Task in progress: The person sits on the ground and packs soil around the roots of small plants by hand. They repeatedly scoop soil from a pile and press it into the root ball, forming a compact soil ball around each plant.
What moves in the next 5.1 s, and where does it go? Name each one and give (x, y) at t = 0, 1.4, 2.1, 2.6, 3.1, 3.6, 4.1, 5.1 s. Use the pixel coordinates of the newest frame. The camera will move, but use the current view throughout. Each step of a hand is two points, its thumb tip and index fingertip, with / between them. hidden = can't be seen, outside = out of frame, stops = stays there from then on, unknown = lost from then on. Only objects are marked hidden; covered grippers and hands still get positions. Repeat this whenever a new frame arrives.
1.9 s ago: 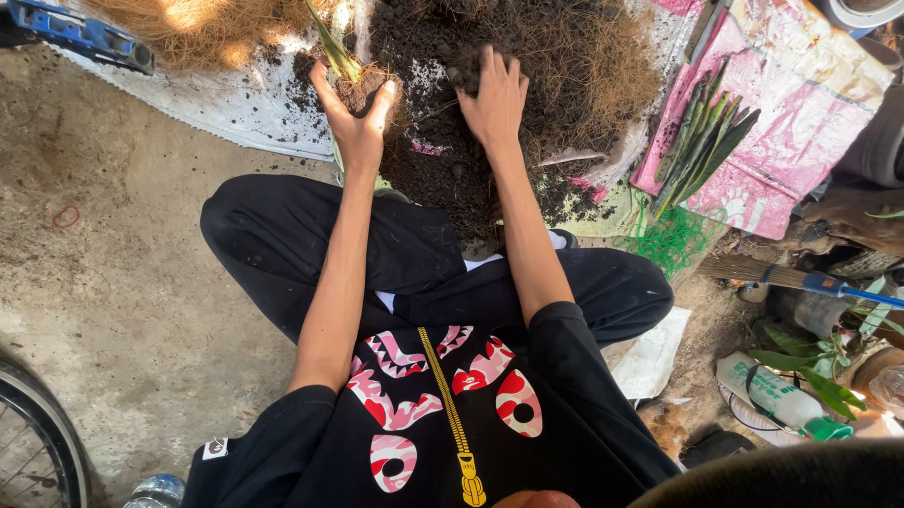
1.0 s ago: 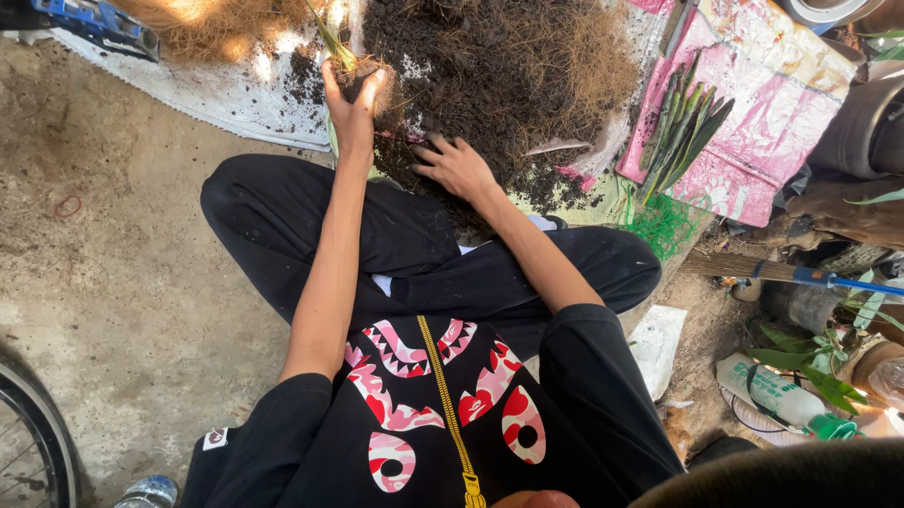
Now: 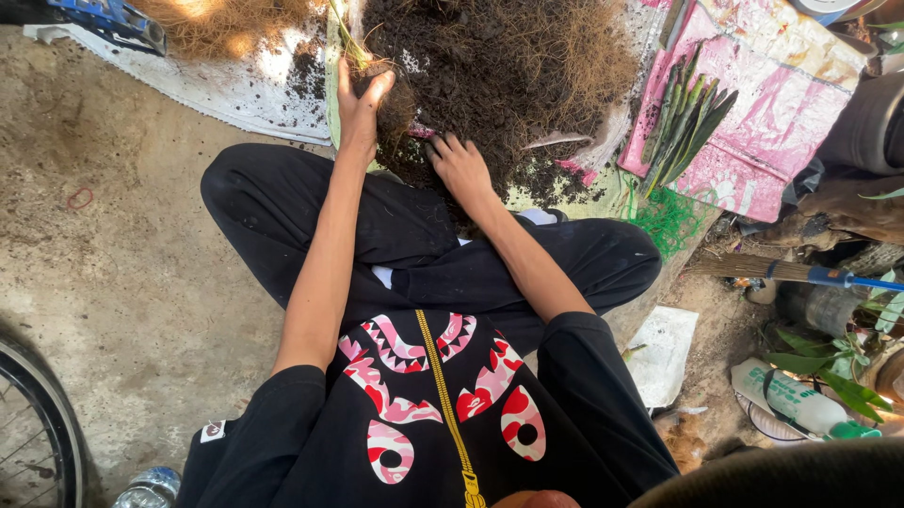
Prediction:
small snake plant with soil root ball: (373, 79) (404, 82) (473, 112) (478, 110) (388, 68) (348, 73) (353, 76) (356, 67)
left hand: (392, 76)/(342, 56) (420, 76)/(409, 56) (504, 106)/(490, 92) (501, 119)/(486, 94) (419, 80)/(375, 39) (368, 72)/(308, 56) (371, 73)/(316, 65) (382, 74)/(330, 59)
right hand: (443, 162)/(431, 141) (450, 108)/(448, 86) (496, 94)/(490, 71) (496, 94)/(497, 72) (434, 104)/(434, 86) (397, 96)/(438, 41) (405, 75)/(425, 47) (431, 70)/(441, 28)

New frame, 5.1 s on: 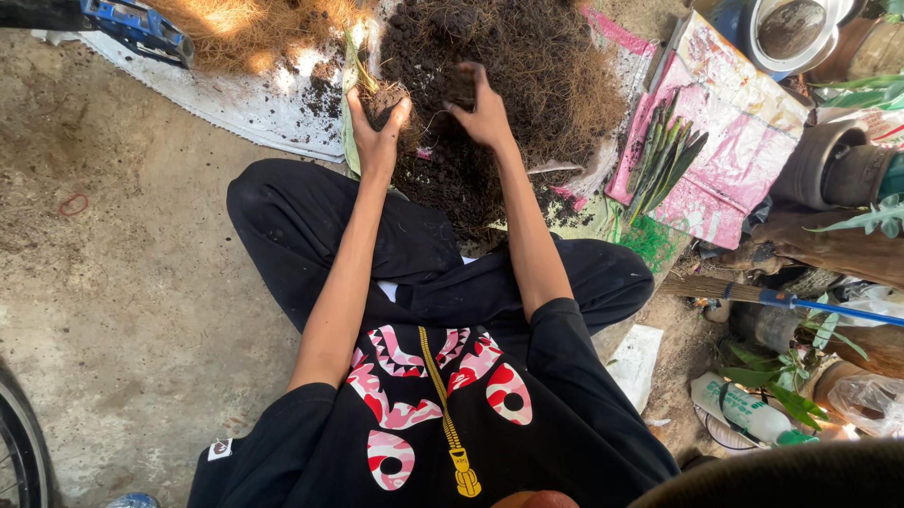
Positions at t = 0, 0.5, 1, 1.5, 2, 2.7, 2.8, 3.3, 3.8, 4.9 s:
small snake plant with soil root ball: (379, 97) (384, 104) (393, 107) (409, 110) (453, 118) (476, 137) (477, 141) (462, 135) (366, 96) (369, 101)
left hand: (406, 105)/(352, 88) (395, 101)/(352, 89) (394, 108)/(368, 94) (412, 106)/(407, 92) (483, 137)/(459, 97) (501, 139)/(498, 119) (502, 143)/(495, 125) (489, 162)/(474, 103) (394, 106)/(368, 77) (398, 104)/(370, 84)
right hand: (447, 103)/(458, 67) (448, 146)/(470, 120) (454, 161)/(449, 156) (423, 152)/(430, 110) (509, 116)/(462, 102) (501, 131)/(466, 116) (498, 129)/(462, 119) (504, 128)/(464, 121) (408, 173)/(449, 123) (445, 95)/(451, 114)

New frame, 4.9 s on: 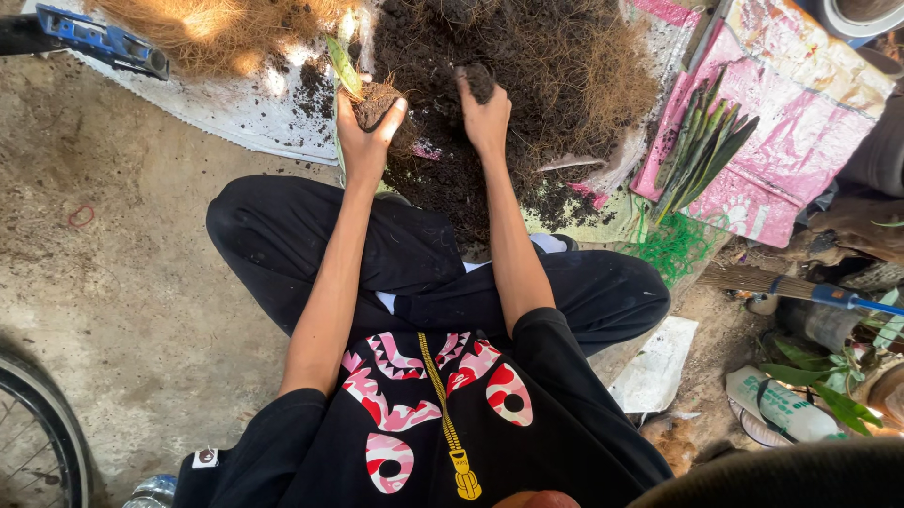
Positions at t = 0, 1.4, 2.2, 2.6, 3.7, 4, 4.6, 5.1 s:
small snake plant with soil root ball: (370, 100) (394, 113) (424, 99) (465, 134) (453, 133) (433, 126) (363, 110) (372, 122)
left hand: (402, 102)/(372, 81) (390, 105)/(380, 86) (447, 109)/(426, 92) (506, 139)/(487, 126) (479, 143)/(475, 117) (458, 123)/(461, 108) (385, 104)/(347, 63) (363, 95)/(350, 85)
right hand: (459, 80)/(467, 99) (471, 136)/(469, 127) (497, 137)/(501, 111) (495, 124)/(484, 101) (486, 128)/(449, 112) (474, 126)/(436, 116) (426, 149)/(458, 123) (426, 145)/(476, 112)

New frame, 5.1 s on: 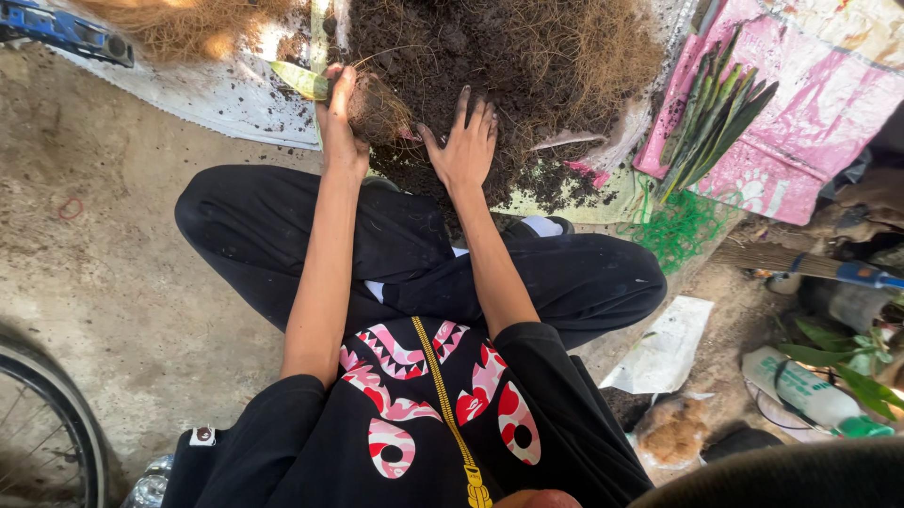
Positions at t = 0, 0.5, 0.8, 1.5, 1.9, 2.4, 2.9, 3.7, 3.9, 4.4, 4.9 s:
small snake plant with soil root ball: (360, 102) (361, 102) (362, 102) (378, 105) (386, 107) (366, 104) (408, 103) (469, 124) (465, 123) (391, 64) (341, 74)
left hand: (348, 72)/(337, 63) (345, 77)/(333, 77) (346, 74)/(332, 93) (377, 94)/(353, 89) (382, 97)/(370, 79) (359, 86)/(377, 81) (422, 110)/(390, 78) (495, 124)/(482, 114) (490, 122)/(478, 115) (422, 82)/(392, 47) (358, 81)/(328, 64)
right hand: (420, 123)/(471, 86) (450, 134)/(455, 114) (461, 107)/(472, 91) (449, 114)/(457, 88) (449, 130)/(447, 116) (386, 153)/(381, 113) (470, 91)/(431, 76) (504, 100)/(479, 82) (488, 99)/(484, 79) (427, 114)/(441, 91) (393, 95)/(432, 19)

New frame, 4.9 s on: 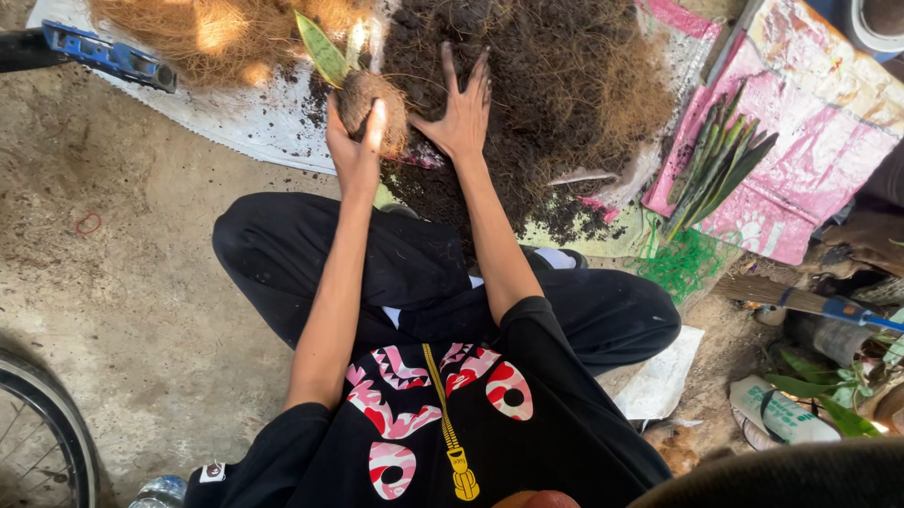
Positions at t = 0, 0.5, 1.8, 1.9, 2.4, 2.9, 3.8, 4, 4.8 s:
left hand: (384, 109)/(349, 86) (388, 101)/(352, 79) (392, 100)/(365, 77) (393, 100)/(364, 77) (394, 101)/(367, 78) (395, 99)/(357, 75) (390, 98)/(359, 74) (389, 97)/(351, 78) (387, 98)/(350, 79)
right hand: (405, 117)/(451, 50) (449, 114)/(449, 82) (512, 84)/(520, 56) (527, 74)/(534, 67) (516, 97)/(523, 76) (520, 100)/(540, 82) (528, 94)/(539, 77) (523, 103)/(533, 79) (603, 88)/(626, 68)

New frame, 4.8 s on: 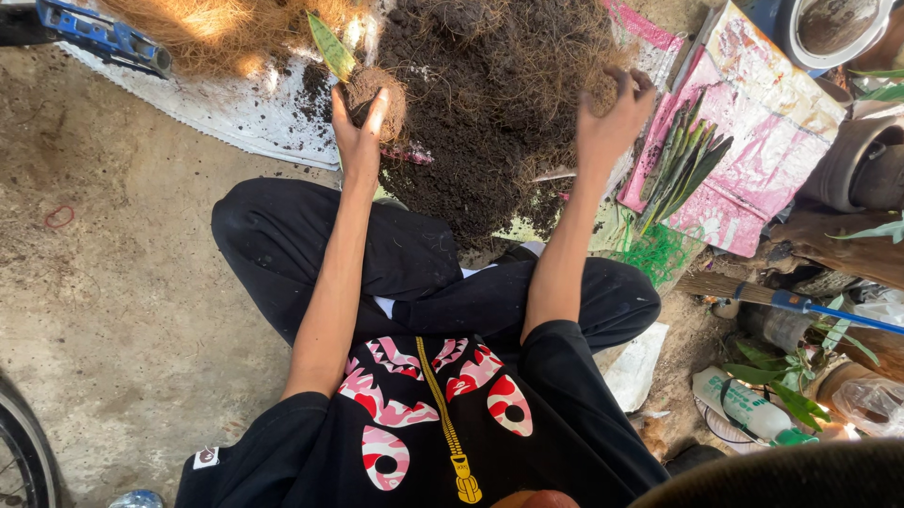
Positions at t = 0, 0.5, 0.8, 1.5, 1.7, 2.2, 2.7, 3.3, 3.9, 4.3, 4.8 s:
small snake plant with soil root ball: (369, 93) (370, 95) (380, 96) (408, 96) (405, 94) (440, 106) (466, 137) (476, 156) (466, 141) (395, 96) (349, 104)
left hand: (384, 94)/(343, 76) (390, 97)/(348, 72) (383, 94)/(348, 79) (432, 97)/(376, 86) (429, 96)/(363, 84) (476, 136)/(406, 80) (503, 138)/(490, 109) (516, 159)/(504, 156) (500, 155)/(476, 124) (423, 93)/(397, 68) (334, 87)/(319, 90)
right hand: (583, 92)/(603, 73) (444, 146)/(443, 115) (466, 123)/(470, 101) (468, 139)/(468, 118) (496, 122)/(496, 109) (509, 120)/(469, 93) (521, 128)/(498, 106) (505, 128)/(480, 105) (498, 122)/(449, 110) (442, 139)/(439, 130) (395, 120)/(434, 79)

